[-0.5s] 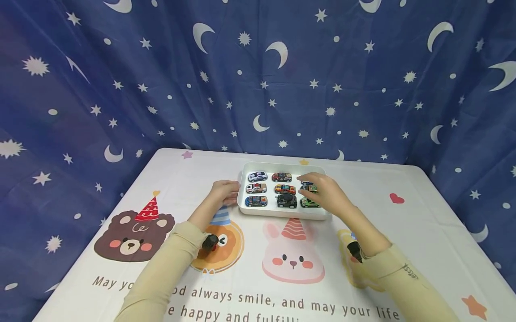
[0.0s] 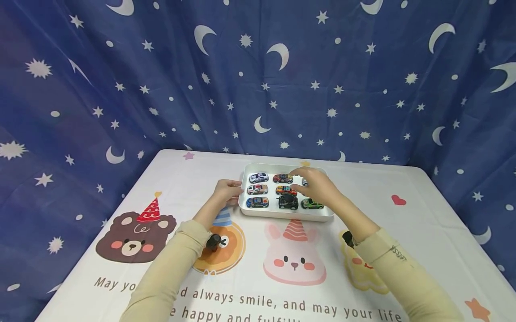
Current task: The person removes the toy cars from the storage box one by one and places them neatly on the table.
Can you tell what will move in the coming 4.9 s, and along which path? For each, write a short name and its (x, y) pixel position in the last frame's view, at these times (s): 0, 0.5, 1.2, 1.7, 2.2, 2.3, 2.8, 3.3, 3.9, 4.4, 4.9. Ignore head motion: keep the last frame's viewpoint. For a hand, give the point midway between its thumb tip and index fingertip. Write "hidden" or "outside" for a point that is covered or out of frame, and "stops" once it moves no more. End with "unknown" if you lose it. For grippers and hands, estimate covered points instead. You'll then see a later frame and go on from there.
right hand: (289, 182) (281, 181) (268, 171) (261, 172) (257, 177) (258, 178) (258, 179) (257, 178) (259, 175) (265, 177) (264, 178)

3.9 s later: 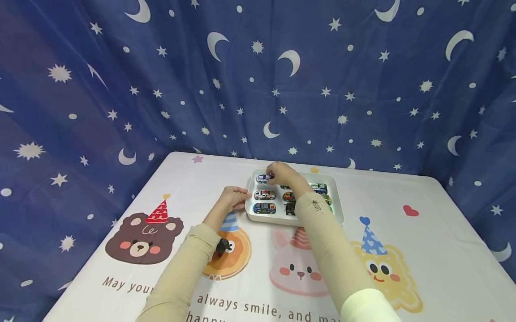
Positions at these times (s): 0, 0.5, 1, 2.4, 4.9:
white and blue toy car: (265, 179) (271, 180) (276, 182) (315, 189) hidden
right hand: (267, 180) (273, 182) (273, 183) (313, 190) unknown

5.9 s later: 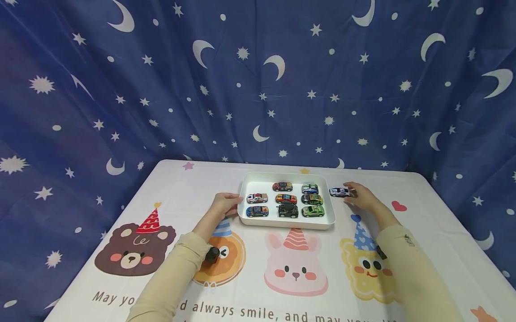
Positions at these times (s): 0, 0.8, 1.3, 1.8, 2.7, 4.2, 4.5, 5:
right hand: (342, 191) (340, 186) (330, 182) (308, 180) (274, 184) (257, 198) stops

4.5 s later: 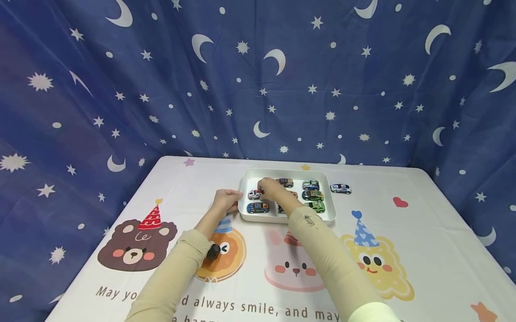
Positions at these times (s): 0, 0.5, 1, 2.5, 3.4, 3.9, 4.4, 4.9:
white and red toy car: (256, 194) (257, 194) (256, 193) (275, 195) (291, 206) (318, 212) (335, 213) (347, 204)
right hand: (258, 195) (259, 194) (259, 194) (277, 197) (297, 206) (320, 212) (336, 214) (348, 204)

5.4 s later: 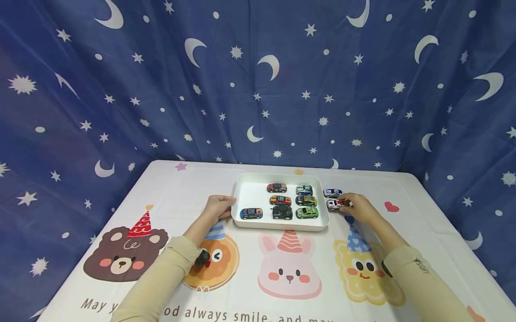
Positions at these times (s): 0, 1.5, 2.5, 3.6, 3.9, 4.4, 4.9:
right hand: (338, 204) (339, 204) (337, 200) (309, 201) (298, 203) (278, 204) (261, 206)

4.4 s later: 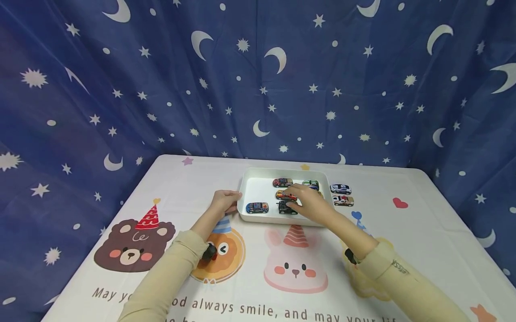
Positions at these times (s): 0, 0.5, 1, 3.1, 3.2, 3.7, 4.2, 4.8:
blue and orange toy car: (257, 207) (257, 207) (257, 207) (256, 206) (256, 206) (255, 203) (259, 204) (269, 208)
right hand: (284, 199) (267, 201) (256, 196) (257, 207) (255, 207) (252, 205) (257, 206) (268, 209)

